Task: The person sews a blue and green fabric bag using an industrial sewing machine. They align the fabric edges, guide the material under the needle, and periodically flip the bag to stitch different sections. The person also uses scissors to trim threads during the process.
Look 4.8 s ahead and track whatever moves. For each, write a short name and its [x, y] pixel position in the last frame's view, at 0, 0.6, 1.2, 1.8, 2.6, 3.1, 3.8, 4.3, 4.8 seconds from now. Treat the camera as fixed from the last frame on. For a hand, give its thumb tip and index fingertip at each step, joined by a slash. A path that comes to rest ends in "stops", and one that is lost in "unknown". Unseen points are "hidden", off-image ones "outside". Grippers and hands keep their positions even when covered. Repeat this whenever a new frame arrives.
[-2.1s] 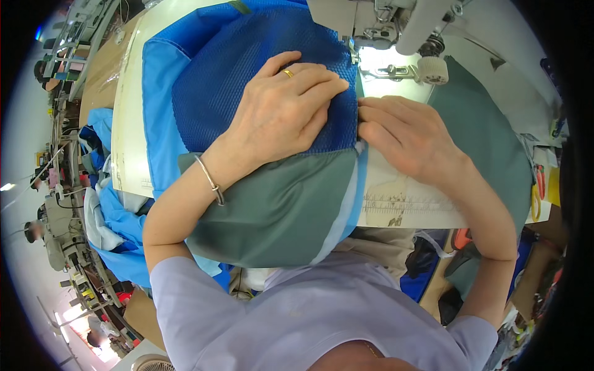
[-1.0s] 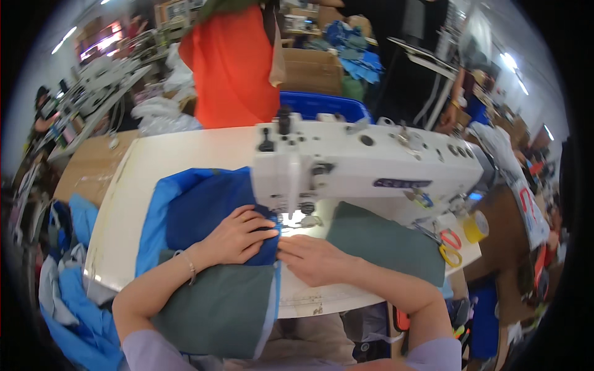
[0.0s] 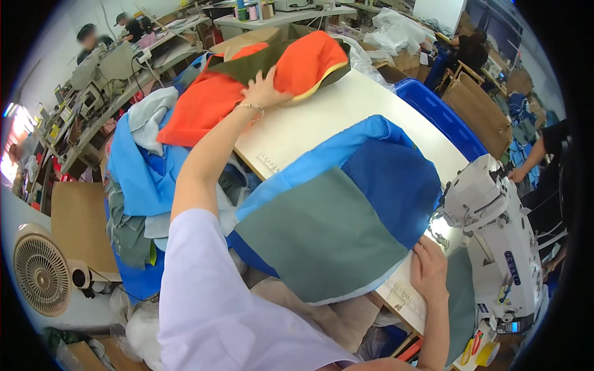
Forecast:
blue and green fabric bag: [342, 209] [359, 211] [371, 201] [383, 199] [376, 199] [376, 215] [373, 218] [372, 219] [373, 213]
orange and olive fabric bag: [255, 79] [228, 100] [239, 93] stops
left hand: [288, 96]/[275, 69] [196, 128]/[199, 123] [388, 143]/[408, 132] [400, 172]/[400, 162] [394, 169]/[395, 157] [410, 226]/[426, 226] [402, 232]/[414, 234] [393, 237]/[411, 243] [401, 234]/[417, 238]
right hand: [417, 254]/[417, 244] [401, 256]/[401, 242] [401, 243]/[401, 236] [387, 238]/[390, 236] [384, 238]/[387, 237] [402, 258]/[405, 254] [406, 258]/[410, 248] [403, 266]/[407, 259] [409, 260]/[414, 249]

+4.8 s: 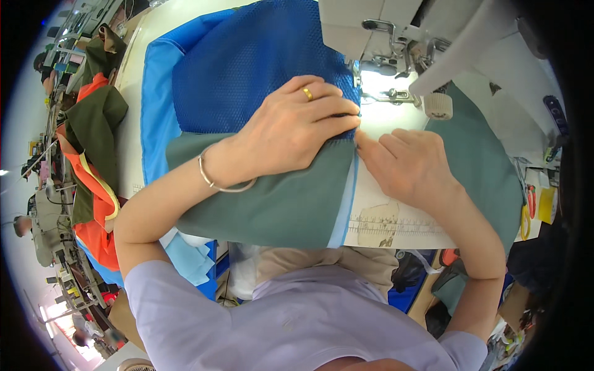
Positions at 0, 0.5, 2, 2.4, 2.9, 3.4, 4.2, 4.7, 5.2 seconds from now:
blue and green fabric bag: [258, 139] [254, 158] [250, 225] [243, 223] [240, 196] [246, 175] [238, 188] [244, 182] [244, 177]
left hand: [326, 129]/[355, 118] [298, 96]/[332, 90] [160, 198]/[171, 189] [149, 164]/[165, 149] [134, 139]/[129, 142] [286, 31]/[275, 9] [308, 185]/[297, 183] [306, 210]/[289, 212] [293, 234]/[280, 226]
right hand: [369, 153]/[363, 135] [351, 130]/[347, 110] [268, 324]/[256, 289] [277, 311]/[258, 298] [272, 271]/[263, 252] [270, 278]/[278, 274] [291, 245]/[271, 255] [280, 272]/[283, 275] [301, 269]/[311, 266]

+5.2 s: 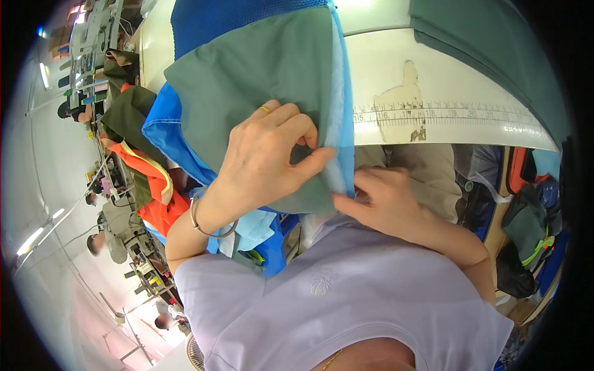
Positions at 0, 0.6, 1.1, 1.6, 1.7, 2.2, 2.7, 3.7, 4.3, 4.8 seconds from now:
blue and green fabric bag: [255, 107] [253, 101] [257, 97] [263, 96] [264, 95] [263, 83] [252, 74] [260, 83] [256, 84] [270, 104]
left hand: [321, 153]/[301, 144] [313, 152]/[313, 143] [329, 98]/[347, 72] [340, 62]/[330, 15] [340, 61]/[333, 18] [336, 34]/outside [339, 38]/outside [331, 28]/outside [327, 23]/outside [215, 154]/[194, 138]
right hand: [341, 194]/[352, 189] [355, 147]/[346, 125] [355, 146]/[354, 132] [368, 150]/[363, 133] [370, 150]/[362, 130] [379, 111]/[359, 94] [373, 109]/[358, 94] [368, 101]/[352, 86] [370, 94]/[352, 80] [361, 166]/[358, 135]

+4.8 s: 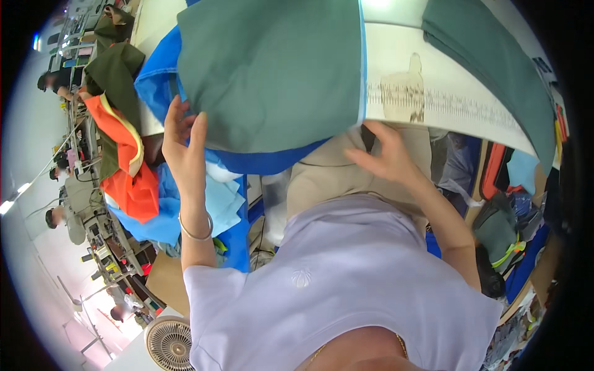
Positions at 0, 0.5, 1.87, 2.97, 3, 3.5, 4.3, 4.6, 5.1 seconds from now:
blue and green fabric bag: [269, 74] [282, 149] [271, 100] [268, 95] [268, 95] [260, 82] [266, 88] [267, 76] [271, 74]
left hand: [200, 117]/[180, 100] [129, 157]/[142, 122] [315, 46]/[350, 31] [332, 84]/[348, 95] [332, 82]/[349, 94] [354, 89]/[369, 93] [350, 55]/[330, 52] [341, 55]/[328, 55] [351, 59]/[356, 51]
right hand: [349, 149]/[348, 120] [361, 244]/[349, 197] [304, 227]/[292, 216] [306, 225]/[299, 217] [308, 221]/[300, 214] [318, 187]/[310, 193] [348, 171]/[356, 164] [371, 104]/[367, 80] [372, 145]/[369, 121]

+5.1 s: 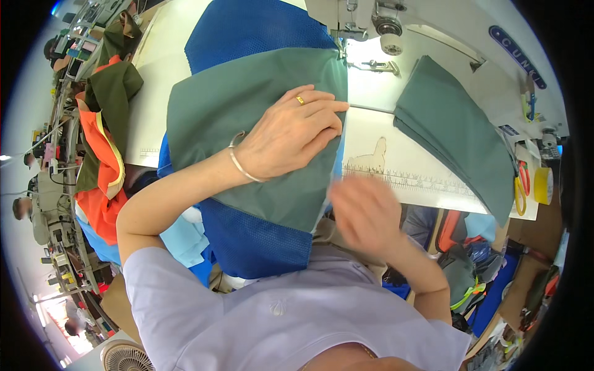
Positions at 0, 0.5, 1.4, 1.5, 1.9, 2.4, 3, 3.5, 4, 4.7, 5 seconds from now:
blue and green fabric bag: [255, 139] [249, 149] [255, 155] [259, 148] [257, 144] [257, 132] [257, 105] [250, 128] [253, 124] [259, 107] [256, 114]
left hand: [327, 135]/[332, 129] [324, 139]/[337, 120] [292, 126]/[314, 95] [298, 128]/[321, 98] [315, 166]/[335, 143] [323, 145]/[338, 131] [317, 81]/[332, 69] [250, 70]/[264, 39] [322, 137]/[301, 133] [307, 121]/[320, 114] [310, 112]/[332, 107]
right hand: [334, 211]/[334, 192] [260, 249]/[253, 233] [278, 236]/[259, 231] [281, 232]/[262, 227] [281, 239]/[270, 227] [283, 236]/[273, 225] [295, 201]/[273, 196] [263, 230]/[245, 226] [263, 271]/[273, 254] [343, 149]/[339, 123] [348, 152]/[343, 125]

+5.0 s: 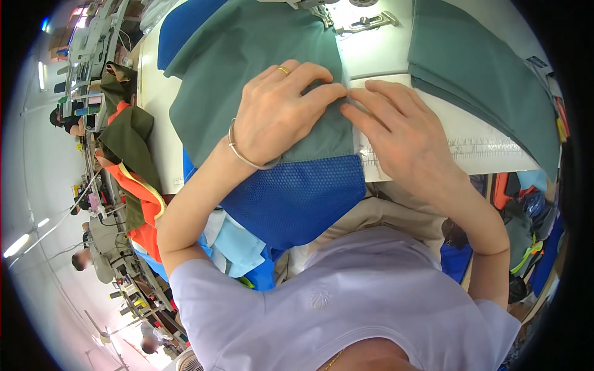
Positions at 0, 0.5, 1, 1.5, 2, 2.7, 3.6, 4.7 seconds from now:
blue and green fabric bag: [260, 121] [261, 125] [261, 125] [261, 126] [263, 127] [265, 122] [258, 103] [268, 146]
left hand: [317, 98]/[337, 86] [319, 94]/[345, 88] [320, 86]/[339, 81] [321, 86]/[329, 90] [333, 88]/[345, 87] [326, 114]/[353, 93] [326, 72]/[343, 60] [215, 204]/[214, 182]
right hand: [371, 130]/[355, 103] [375, 129]/[363, 106] [377, 130]/[362, 108] [374, 125]/[355, 101] [375, 138]/[369, 114] [377, 217]/[377, 193] [331, 211]/[322, 220] [322, 213]/[323, 191]

